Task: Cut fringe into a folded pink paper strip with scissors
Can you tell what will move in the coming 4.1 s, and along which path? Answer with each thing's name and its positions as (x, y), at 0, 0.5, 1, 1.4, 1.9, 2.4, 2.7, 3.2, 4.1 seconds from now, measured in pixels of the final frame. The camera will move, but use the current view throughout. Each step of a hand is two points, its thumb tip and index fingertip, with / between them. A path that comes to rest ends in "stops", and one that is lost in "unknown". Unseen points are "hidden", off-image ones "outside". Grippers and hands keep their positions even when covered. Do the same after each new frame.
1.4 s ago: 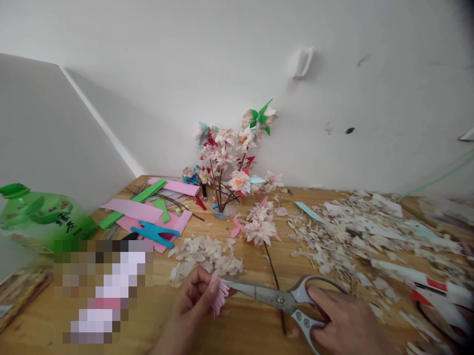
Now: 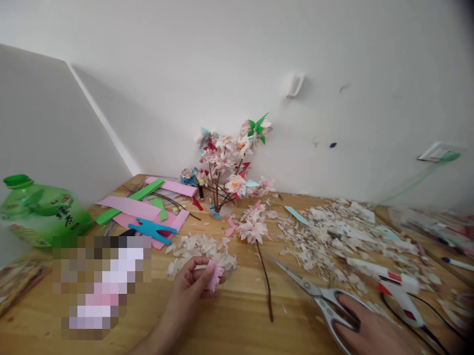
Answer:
silver scissors: (317, 293) (289, 284) (294, 297) stops
folded pink fringed paper strip: (215, 277) (218, 290) (223, 301) (220, 299) (221, 299) (222, 302) (222, 299) (226, 306) (241, 310)
left hand: (216, 265)/(212, 265) (220, 272)/(213, 262) (224, 281)/(213, 253) (221, 278)/(209, 251) (223, 279)/(211, 252) (224, 281)/(213, 254) (223, 281)/(213, 254) (228, 287)/(218, 257) (220, 304)/(231, 285)
right hand: (336, 317)/(331, 307) (304, 308)/(309, 304) (247, 288)/(239, 281) (232, 283)/(223, 288) (231, 282)/(225, 284) (230, 284)/(225, 288) (233, 275)/(226, 281) (281, 314)/(284, 309) (239, 308)/(228, 291)

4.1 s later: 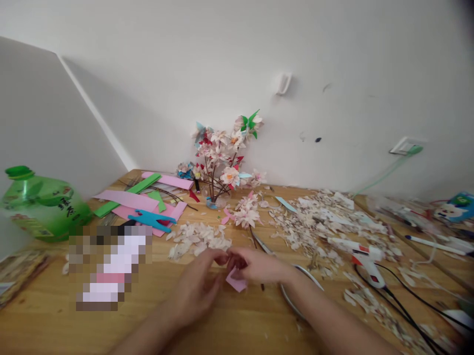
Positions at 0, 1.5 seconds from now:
left hand: (218, 276)/(228, 259) (223, 293)/(235, 282)
right hand: (235, 279)/(224, 267) (363, 266)/(376, 264)

